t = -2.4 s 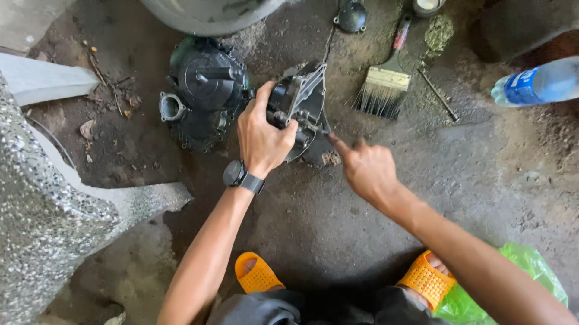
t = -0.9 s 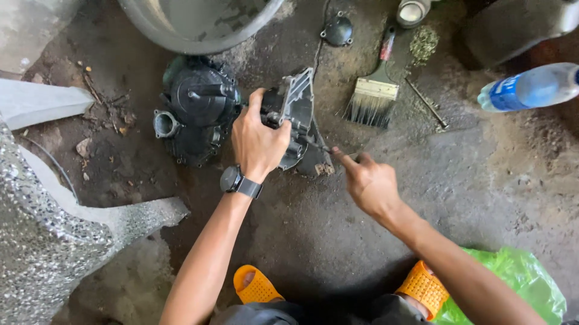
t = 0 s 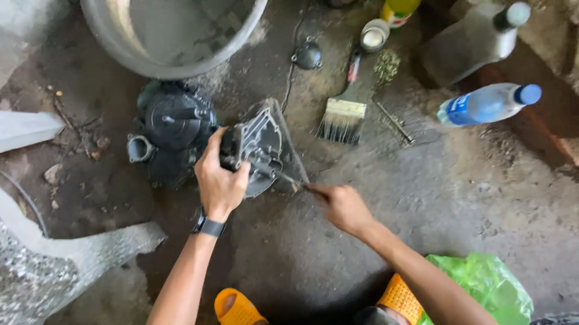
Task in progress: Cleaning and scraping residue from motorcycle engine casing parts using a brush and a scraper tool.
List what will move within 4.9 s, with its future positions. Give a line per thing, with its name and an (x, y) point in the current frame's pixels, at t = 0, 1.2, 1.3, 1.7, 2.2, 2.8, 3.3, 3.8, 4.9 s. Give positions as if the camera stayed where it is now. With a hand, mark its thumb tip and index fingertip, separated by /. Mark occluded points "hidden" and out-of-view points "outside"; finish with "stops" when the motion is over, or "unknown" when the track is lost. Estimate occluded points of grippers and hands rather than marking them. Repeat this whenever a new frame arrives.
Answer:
blue-handled toothbrush: (301, 185) (301, 186) (293, 186) (296, 175) (281, 182) (287, 168) (282, 176) (277, 181) (279, 202)
left hand: (245, 156)/(226, 127) (242, 170)/(217, 141) (244, 170)/(219, 141) (245, 171)/(220, 141) (243, 170)/(219, 140) (244, 172)/(220, 142) (240, 175)/(217, 144) (239, 174)/(216, 143) (244, 177)/(221, 146)
right hand: (326, 196)/(314, 183) (315, 202)/(307, 186) (305, 201)/(297, 186) (307, 191)/(298, 178) (294, 191)/(285, 180) (310, 186)/(290, 164) (294, 189)/(286, 177) (292, 191)/(284, 181) (299, 211)/(290, 201)

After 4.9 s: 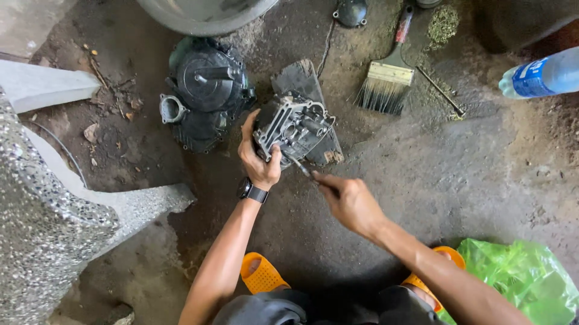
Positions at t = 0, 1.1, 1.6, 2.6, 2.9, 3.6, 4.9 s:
black engine cover with ribbed silver interior: (292, 128) (295, 129) (292, 118) (295, 124) (280, 108) (283, 105) (293, 102)
blue-handled toothbrush: (308, 173) (319, 158) (371, 114) (344, 64) (375, 116) (334, 114) (331, 113)
left hand: (277, 143)/(256, 111) (278, 144)/(258, 112) (269, 134)/(257, 118) (279, 141)/(277, 102) (274, 132)/(257, 93) (277, 139)/(255, 95) (288, 136)/(266, 88)
right hand: (328, 185)/(320, 174) (333, 170)/(328, 160) (350, 133)/(342, 139) (337, 100)/(341, 100) (382, 128)/(378, 119) (348, 129)/(341, 111) (349, 139)/(333, 116)

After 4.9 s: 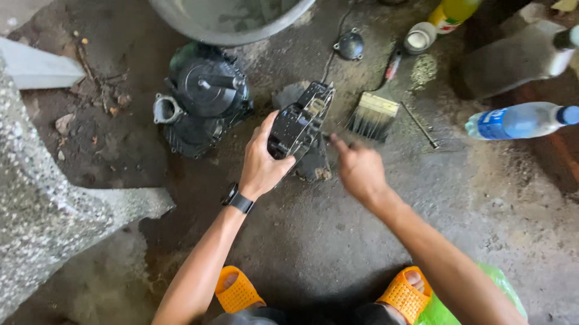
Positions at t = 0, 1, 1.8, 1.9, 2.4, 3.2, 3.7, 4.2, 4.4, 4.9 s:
black engine cover with ribbed silver interior: (299, 125) (300, 123) (301, 118) (299, 118) (303, 116) (305, 118) (310, 121) (298, 123) stops
blue-handled toothbrush: (327, 138) (435, 47) (326, 137) (324, 141) (334, 141) (319, 152) (322, 149) (391, 166) stops
small round cup with white inside: (420, 38) (420, 38) (420, 38) (420, 38) (420, 38) (420, 38) (420, 38) (420, 38) (420, 38) (441, 34)
left hand: (290, 156)/(274, 109) (293, 155)/(277, 108) (291, 144)/(275, 97) (292, 143)/(274, 97) (295, 142)/(277, 95) (297, 138)/(281, 98) (299, 140)/(284, 101) (281, 139)/(274, 112) (281, 143)/(275, 118) (283, 144)/(275, 119)
right hand: (343, 164)/(330, 141) (448, 53)/(451, 53) (339, 157)/(327, 138) (344, 156)/(328, 139) (353, 156)/(342, 137) (332, 158)/(328, 144) (336, 166)/(331, 153) (400, 175)/(407, 170) (433, 107)/(438, 97) (443, 54)/(442, 48)

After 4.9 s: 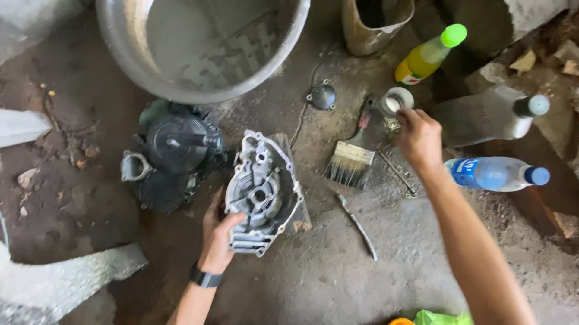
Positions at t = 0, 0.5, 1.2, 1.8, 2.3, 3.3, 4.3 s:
black engine cover with ribbed silver interior: (261, 192) (279, 178) (278, 175) (278, 185) (271, 188) stops
blue-handled toothbrush: (357, 226) (357, 226) (357, 226) (357, 226) (357, 226) (292, 222) (292, 210)
small round cup with white inside: (396, 102) (328, 190) (311, 187) (368, 163) (409, 110) stops
left hand: (242, 215)/(235, 185) (264, 204)/(250, 170) (273, 204)/(258, 170) (262, 206)/(254, 175) (255, 205)/(244, 174) (258, 207)/(248, 171) (260, 204)/(246, 168)
right hand: (400, 120)/(398, 114) (349, 200)/(348, 194) (312, 219)/(317, 225) (372, 174)/(373, 169) (385, 168)/(393, 166) (307, 226)/(299, 219) (311, 219)/(300, 206)

